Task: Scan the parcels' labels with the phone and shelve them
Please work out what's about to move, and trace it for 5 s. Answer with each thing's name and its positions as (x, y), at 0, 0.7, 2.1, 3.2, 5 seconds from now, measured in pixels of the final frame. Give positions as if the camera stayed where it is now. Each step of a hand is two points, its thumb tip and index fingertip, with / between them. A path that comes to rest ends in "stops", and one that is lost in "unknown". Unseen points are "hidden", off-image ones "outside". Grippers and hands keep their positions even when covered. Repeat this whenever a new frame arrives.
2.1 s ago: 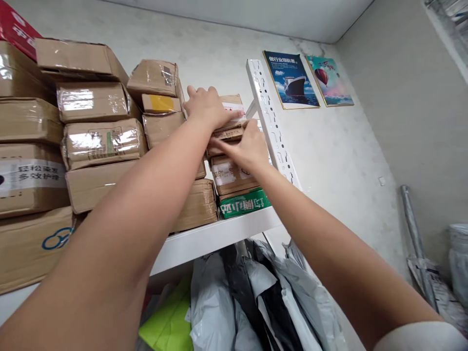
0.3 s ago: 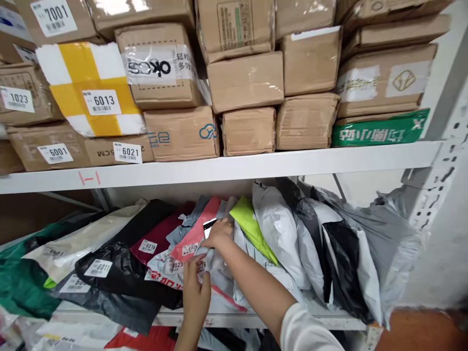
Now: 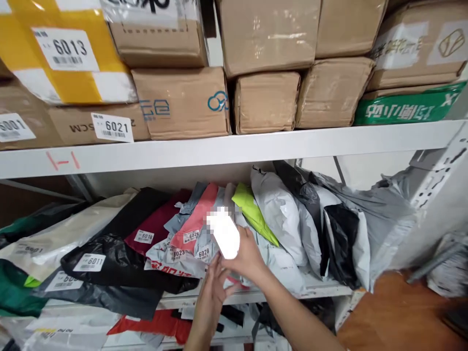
smartphone: (225, 234) (304, 310) (315, 310) (332, 321) hidden
lime green mailer bag: (253, 212) (253, 212) (253, 212) (259, 210) (229, 203)
coral pink mailer bag: (195, 219) (195, 219) (195, 219) (195, 219) (200, 208)
white mailer bag with red print: (170, 258) (170, 258) (170, 258) (170, 258) (180, 216)
grey mailer bag labelled 6028: (205, 246) (205, 246) (205, 246) (205, 246) (203, 236)
left hand: (212, 265)/(220, 254) (278, 305)/(282, 290) (299, 350)/(286, 289) (254, 210)/(251, 209) (188, 231)/(187, 224)
right hand: (224, 259)/(230, 234) (305, 319)/(301, 299) (327, 344)/(314, 299) (359, 323)/(319, 305) unknown

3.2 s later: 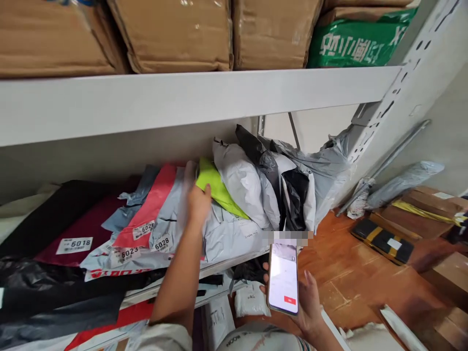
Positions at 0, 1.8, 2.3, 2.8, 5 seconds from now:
smartphone: (284, 277) hidden (205, 240) (220, 250) (188, 260)
lime green mailer bag: (218, 188) (176, 187) (176, 187) (201, 192) (234, 217)
bulky light grey mailer bag: (228, 232) (228, 232) (228, 232) (228, 232) (210, 219)
coral pink mailer bag: (148, 210) (152, 198) (108, 200) (118, 200) (118, 200)
white mailer bag with red print: (117, 261) (120, 212) (51, 230) (55, 245) (55, 245)
grey mailer bag labelled 6028: (167, 224) (156, 228) (131, 220) stops
left hand: (214, 189)/(212, 188) (136, 227)/(133, 220) (81, 222)/(46, 233) (199, 190)/(198, 191) (201, 196)/(199, 190)

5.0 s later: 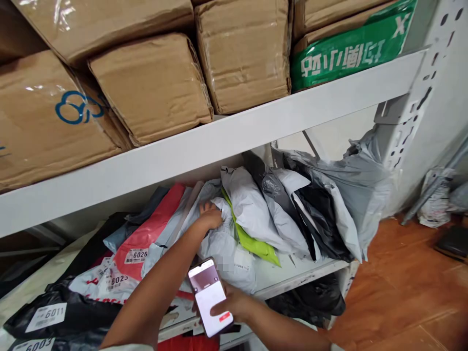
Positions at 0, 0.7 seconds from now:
smartphone: (211, 297) (234, 270)
bulky light grey mailer bag: (228, 249) (220, 233)
right hand: (214, 321)/(201, 301) (239, 290)/(224, 267)

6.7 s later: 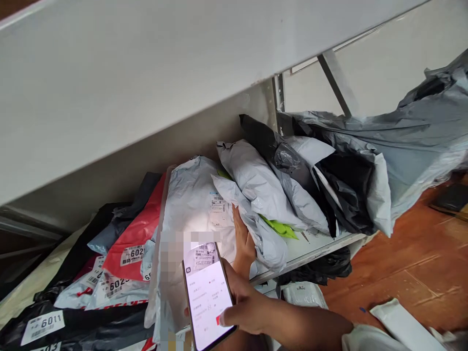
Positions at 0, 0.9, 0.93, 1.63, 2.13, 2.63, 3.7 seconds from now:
smartphone: (209, 295) (214, 291) (214, 292) (258, 341) (344, 337) (318, 331) (281, 322)
bulky light grey mailer bag: (257, 229) (257, 231) (257, 231) (240, 232) (226, 233) (224, 243) (219, 247)
right hand: (221, 328)/(207, 269) (228, 330)/(212, 268) (228, 332)/(211, 270) outside/(245, 264) outside/(305, 288) (344, 340)/(297, 288) (303, 345)/(276, 289)

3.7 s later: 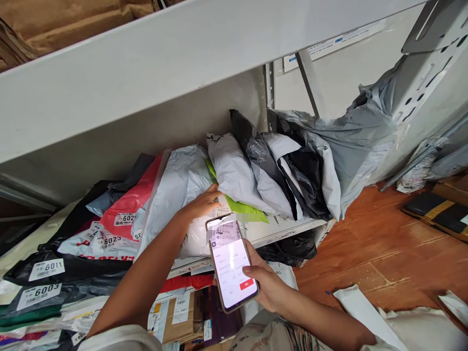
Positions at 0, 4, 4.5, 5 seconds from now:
smartphone: (231, 261) (233, 234) (235, 239) (266, 262)
lime green mailer bag: (241, 207) hidden hidden (216, 214)
bulky light grey mailer bag: (199, 219) (186, 224) stops
right hand: (241, 272)/(233, 243) (238, 234)/(240, 214) (242, 269)/(240, 218) (290, 282)/(261, 229)

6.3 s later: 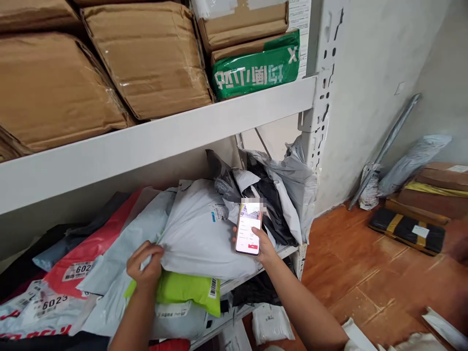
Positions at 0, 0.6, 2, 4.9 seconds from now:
smartphone: (249, 226) (271, 263) (297, 257) (286, 266)
right hand: (250, 228)/(244, 218) (271, 244)/(257, 253) (313, 247)/(281, 237) (312, 268)/(269, 248)

